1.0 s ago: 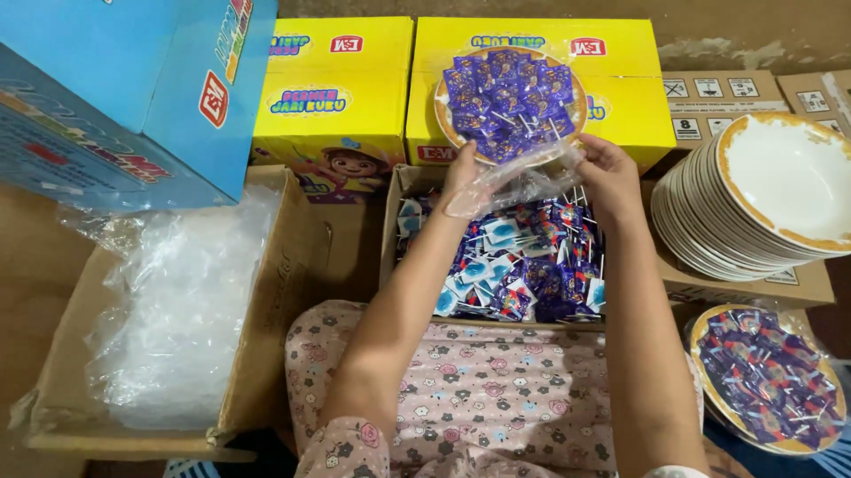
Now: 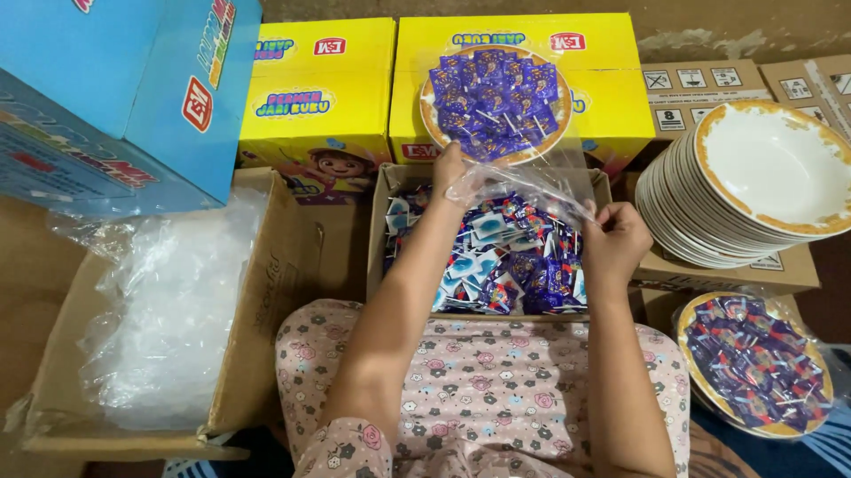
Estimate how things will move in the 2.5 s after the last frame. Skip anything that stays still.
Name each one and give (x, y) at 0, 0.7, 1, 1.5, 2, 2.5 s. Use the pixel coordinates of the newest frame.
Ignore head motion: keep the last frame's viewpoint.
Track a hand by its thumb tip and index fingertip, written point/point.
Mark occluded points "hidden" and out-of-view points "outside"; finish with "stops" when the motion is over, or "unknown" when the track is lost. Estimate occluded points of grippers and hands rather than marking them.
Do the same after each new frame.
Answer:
clear plastic bag: (512, 165) (513, 170) (510, 174) (499, 182) (497, 174) (495, 142)
left hand: (461, 143)/(471, 147) (430, 167)/(418, 156) (442, 205)/(443, 200) (442, 267)/(432, 260) (431, 136)/(440, 148) (438, 139)/(448, 146)
right hand: (588, 208)/(598, 224) (597, 219)/(615, 220) (602, 218)/(616, 232) (580, 273)/(584, 245) (571, 120)/(567, 143) (534, 134)/(536, 137)

